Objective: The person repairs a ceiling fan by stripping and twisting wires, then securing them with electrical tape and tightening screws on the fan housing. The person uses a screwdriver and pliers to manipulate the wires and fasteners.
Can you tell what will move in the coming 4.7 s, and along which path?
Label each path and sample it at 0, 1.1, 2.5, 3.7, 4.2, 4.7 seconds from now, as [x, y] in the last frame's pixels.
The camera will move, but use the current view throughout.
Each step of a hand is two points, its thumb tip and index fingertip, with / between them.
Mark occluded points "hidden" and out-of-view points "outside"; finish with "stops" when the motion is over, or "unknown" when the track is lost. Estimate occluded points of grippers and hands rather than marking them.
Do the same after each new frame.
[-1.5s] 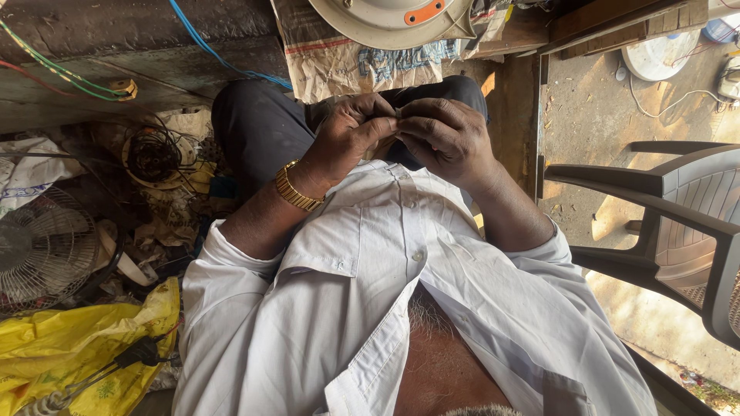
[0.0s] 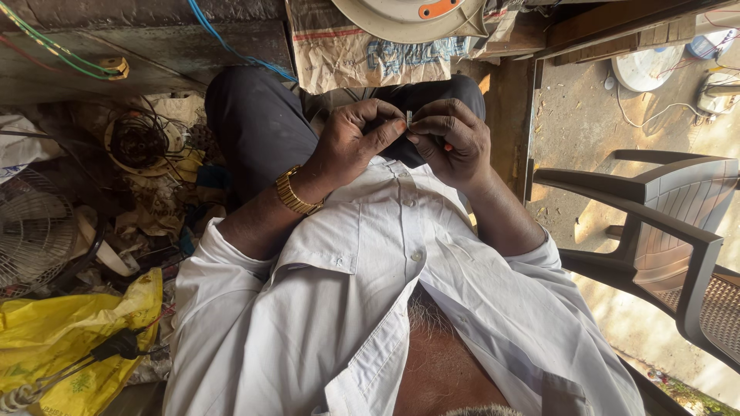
small orange-handled screwdriver: [447, 147] [448, 133] [443, 134] [449, 130] [451, 135] [469, 124]
left hand: [398, 126]/[403, 123] [404, 123]/[402, 116] [399, 122]/[402, 121] [404, 139]/[404, 128] [403, 130]/[401, 120] [408, 121]/[407, 104]
right hand: [407, 134]/[416, 126] [412, 128]/[417, 123] [405, 134]/[413, 117] [411, 140]/[420, 129] [413, 139]/[420, 117] [421, 123]/[427, 114]

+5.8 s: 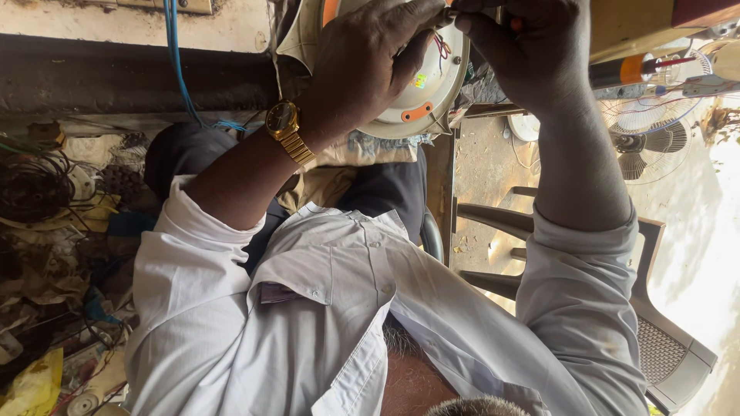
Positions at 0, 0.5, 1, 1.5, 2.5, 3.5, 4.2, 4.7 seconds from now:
small orange-handled screwdriver: [516, 23] [515, 21] [512, 28] [510, 40] hidden hidden hidden hidden
left hand: [427, 38]/outside [432, 35]/outside [432, 32]/outside [435, 27]/outside [335, 59]/[381, 53] [296, 130]/[343, 118] [354, 156]/[383, 111] [399, 101]/[386, 30]
right hand: [470, 21]/[468, 17] [471, 19]/[473, 17] [466, 26]/[485, 27] [463, 28]/[472, 11] [399, 132]/[412, 118] [490, 52]/[499, 45] [381, 170]/[383, 159] [463, 46]/[475, 37]

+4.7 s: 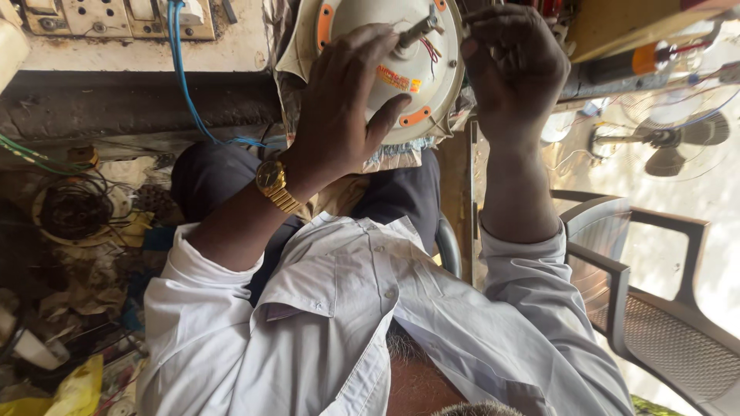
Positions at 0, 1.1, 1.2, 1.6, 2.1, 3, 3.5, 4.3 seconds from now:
small metal pin: [435, 20] [435, 20] [435, 20] [435, 20] [435, 20] outside [442, 1] hidden
left hand: [408, 102]/[389, 35] [430, 54]/[424, 13] [428, 52]/[420, 16] [427, 48]/[421, 19] [424, 43]/[426, 17] [430, 41]/[428, 13] [427, 47]/outside [441, 46]/[441, 11]
right hand: [467, 44]/[478, 35] [471, 34]/[484, 25] [471, 34]/[484, 25] [471, 26]/[483, 23] [461, 20]/[466, 25] [454, 18]/[461, 18] stops

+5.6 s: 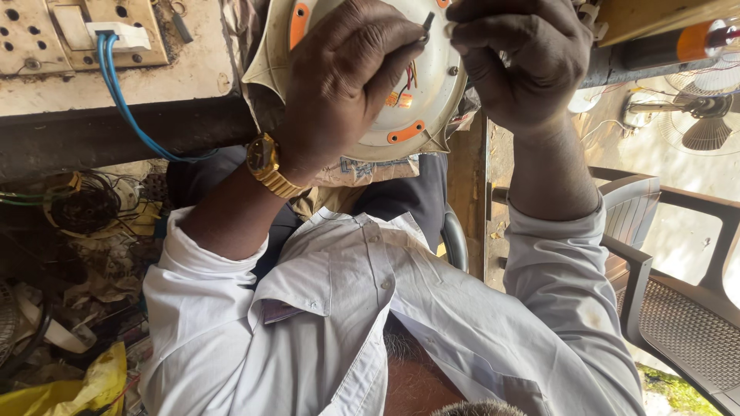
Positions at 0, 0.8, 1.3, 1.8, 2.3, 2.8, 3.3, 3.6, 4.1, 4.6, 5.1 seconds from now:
red-handled cutting pliers: hidden hidden hidden hidden hidden outside outside outside outside outside [501, 264]
left hand: [418, 51]/[416, 30] [409, 45]/[413, 34] [405, 41]/[416, 19] [415, 34]/[417, 15] [405, 34]/[401, 19] [371, 48]/[376, 28] [331, 94]/[314, 55] [331, 93]/[310, 59] [339, 88]/[317, 64] [358, 78]/[333, 51] [408, 31]/outside
right hand: [460, 23]/[467, 29] [437, 28]/[440, 32] [446, 31]/[437, 34] [443, 30]/[435, 30] [427, 37]/[421, 30] [464, 42]/[481, 16] [522, 49]/[534, 31] [493, 16]/[493, 9] [505, 7]/outside outside [548, 239]/[526, 177]

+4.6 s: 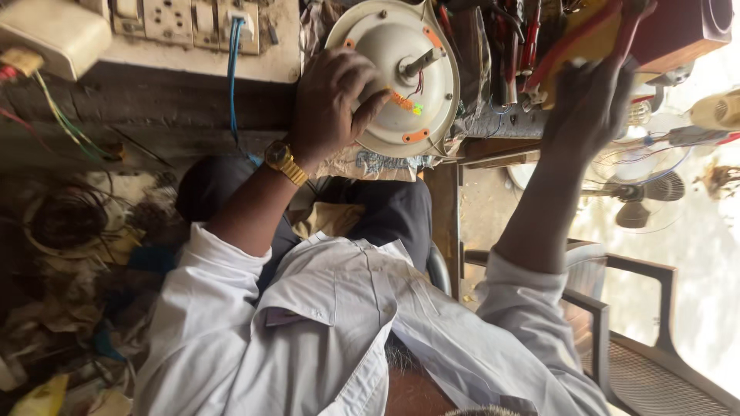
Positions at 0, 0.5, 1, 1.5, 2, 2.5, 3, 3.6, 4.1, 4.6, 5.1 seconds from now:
red-handled cutting pliers: [595, 40] [509, 184] [486, 88] [452, 58] [455, 58] [484, 40] [443, 64] [460, 71] [474, 57] [461, 74] [457, 71]
left hand: [387, 94]/[371, 73] [426, 66]/[435, 48] [431, 68]/[434, 43] [430, 66]/[439, 42] [431, 67]/[439, 42] [432, 67]/[438, 40] [433, 64]/[437, 42] [429, 69]/[433, 45] [400, 83]/[401, 60] [394, 53]/[393, 52] [398, 65]/[399, 62]
right hand: [607, 63]/[606, 47] [530, 224]/[509, 177] [509, 125]/[513, 85] [495, 89]/[484, 49] [502, 86]/[491, 48] [513, 74]/[514, 35] [492, 84]/[483, 49] [495, 100]/[491, 61] [455, 78]/[470, 59] [453, 79]/[455, 77] [455, 81]/[456, 79]

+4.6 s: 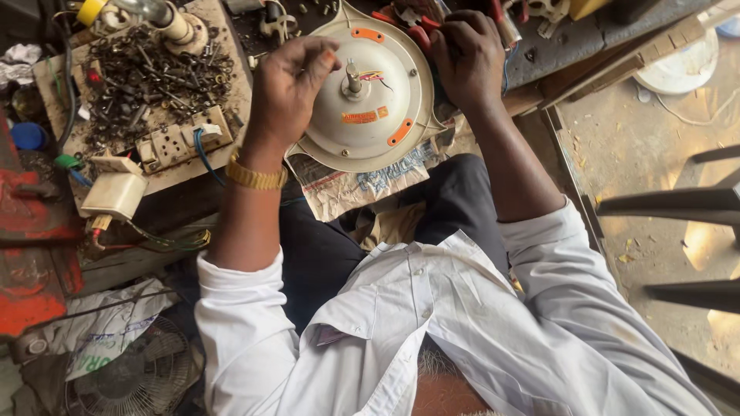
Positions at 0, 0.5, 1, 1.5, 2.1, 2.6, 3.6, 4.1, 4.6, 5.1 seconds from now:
left hand: [334, 58]/[340, 54] [347, 65]/[351, 60] [353, 61]/[357, 58] [353, 63]/[355, 58] [363, 89]/[351, 62] [361, 83]/[352, 62] [358, 91]/[334, 52] [361, 89]/[347, 67] [340, 94]/[335, 74] [336, 93]/[337, 84]

